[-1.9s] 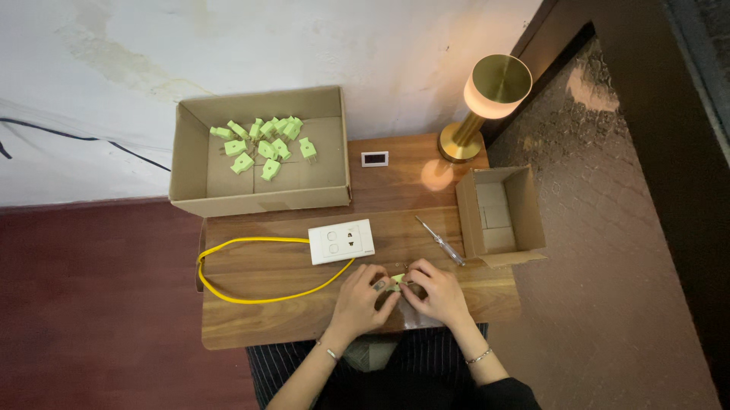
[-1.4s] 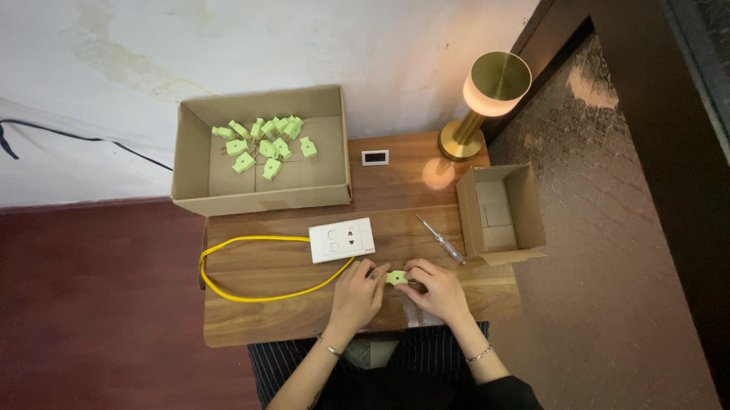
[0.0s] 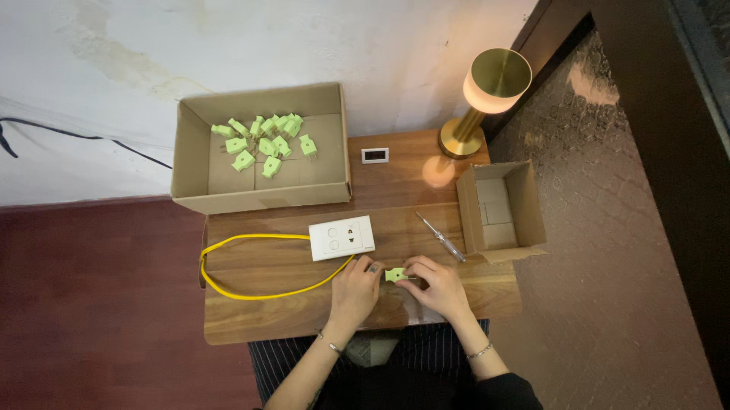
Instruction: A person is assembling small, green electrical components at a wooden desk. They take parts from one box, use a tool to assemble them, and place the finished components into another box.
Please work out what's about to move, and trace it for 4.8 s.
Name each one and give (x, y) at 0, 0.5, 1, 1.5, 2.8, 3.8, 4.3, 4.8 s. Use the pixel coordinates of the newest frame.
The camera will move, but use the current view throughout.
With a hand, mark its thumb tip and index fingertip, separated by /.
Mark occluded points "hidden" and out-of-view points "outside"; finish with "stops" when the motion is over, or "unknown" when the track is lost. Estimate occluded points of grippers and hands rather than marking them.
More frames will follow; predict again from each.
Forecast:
green electrical plug: (396, 274) (396, 275) (400, 275) (401, 276) (400, 273) (385, 264) (389, 268) (390, 268)
left hand: (380, 272)/(379, 272) (378, 273)/(377, 270) (385, 279)/(383, 274) (394, 281)/(393, 278) (392, 287)/(396, 278) (380, 270)/(380, 267) stops
right hand: (399, 282)/(405, 277) (399, 282)/(406, 277) (398, 282)/(399, 269) (399, 283)/(397, 270) (402, 282)/(397, 266) (408, 268)/(408, 261) (412, 263)/(409, 262) (396, 276)/(392, 271)

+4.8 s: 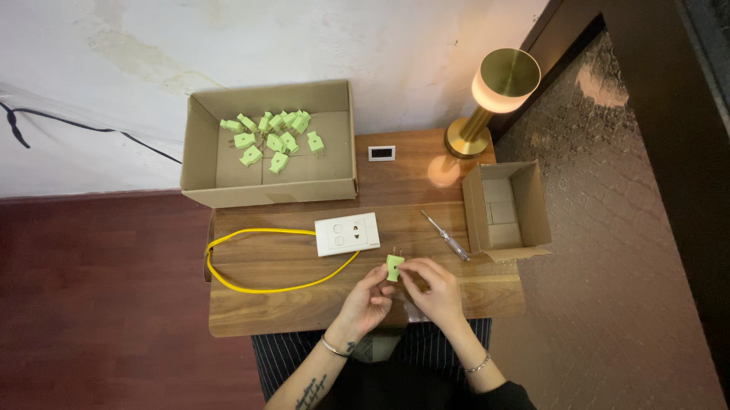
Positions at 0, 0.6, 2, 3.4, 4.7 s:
green electrical plug: (395, 266) (398, 271) (394, 257) stops
clear-handled tester screwdriver: (447, 237) (447, 237) (445, 242) (419, 279) (420, 279)
left hand: (386, 266)/(385, 271) (390, 272)/(391, 271) (392, 268)/(391, 258) stops
right hand: (402, 274)/(398, 269) (402, 275)/(399, 268) (446, 258)/(447, 240) (418, 285)/(415, 276) (417, 282)/(420, 276)

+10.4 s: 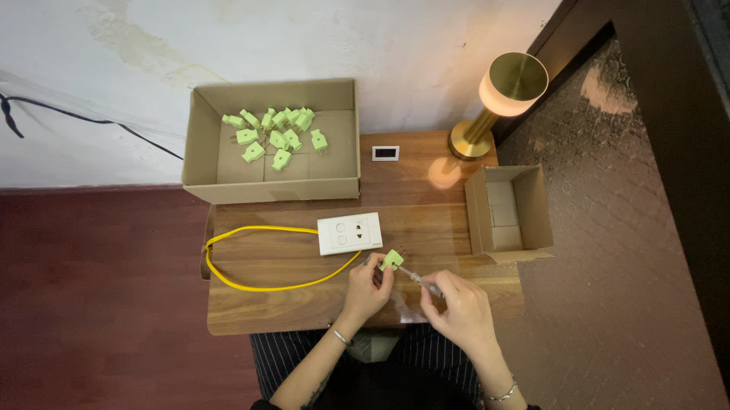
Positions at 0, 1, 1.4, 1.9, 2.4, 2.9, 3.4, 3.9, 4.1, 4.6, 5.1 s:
right hand: (426, 290)/(427, 285) (430, 283)/(434, 279) (427, 282)/(440, 282) (429, 281)/(436, 279) (431, 288)/(434, 282) (426, 279)/(442, 288) (425, 286)/(429, 283) (431, 286)/(436, 275) (433, 290)/(436, 281) (428, 281)/(437, 283) (425, 285)/(429, 279)

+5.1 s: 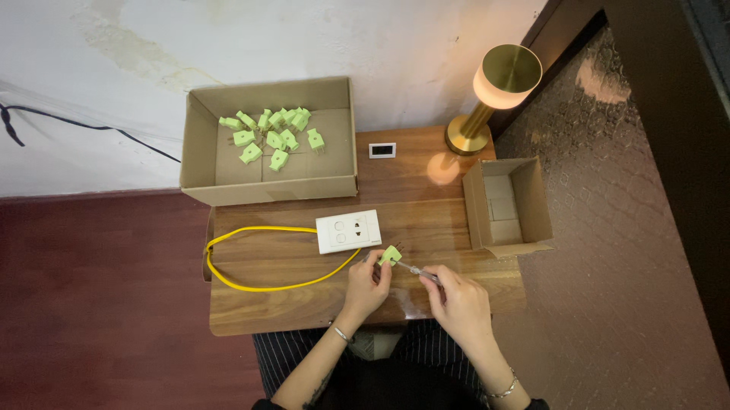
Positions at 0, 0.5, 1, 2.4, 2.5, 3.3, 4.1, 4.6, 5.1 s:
clear-handled tester screwdriver: (422, 273) (419, 272) (424, 274) (421, 275) (421, 274) (422, 272) (423, 275) (422, 274) (459, 258)
right hand: (424, 280)/(428, 274) (420, 272)/(435, 283) (424, 280)/(426, 274) (422, 281)/(425, 275) (421, 279)/(424, 274) (417, 273)/(425, 277) (418, 279)/(423, 274) (416, 274)/(421, 272) (459, 265)/(461, 263)

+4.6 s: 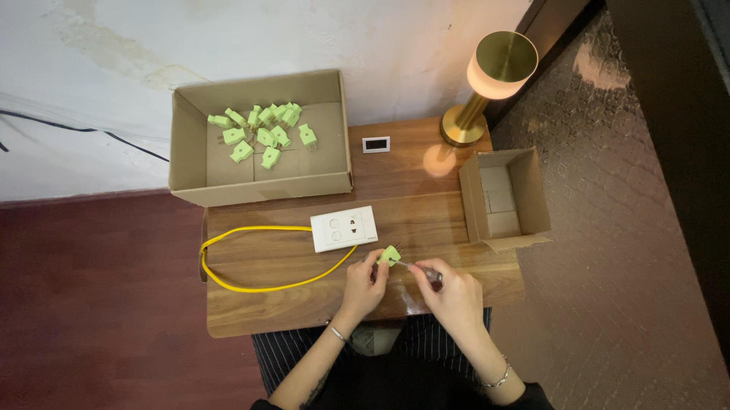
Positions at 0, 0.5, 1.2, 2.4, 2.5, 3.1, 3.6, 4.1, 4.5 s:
clear-handled tester screwdriver: (419, 271) (455, 254) (461, 249) stops
right hand: (413, 271)/(418, 268) (456, 260)/(458, 258) (458, 257)/(467, 260) (406, 266)/(404, 249) (406, 267)/(403, 249) (411, 263)/(405, 253) stops

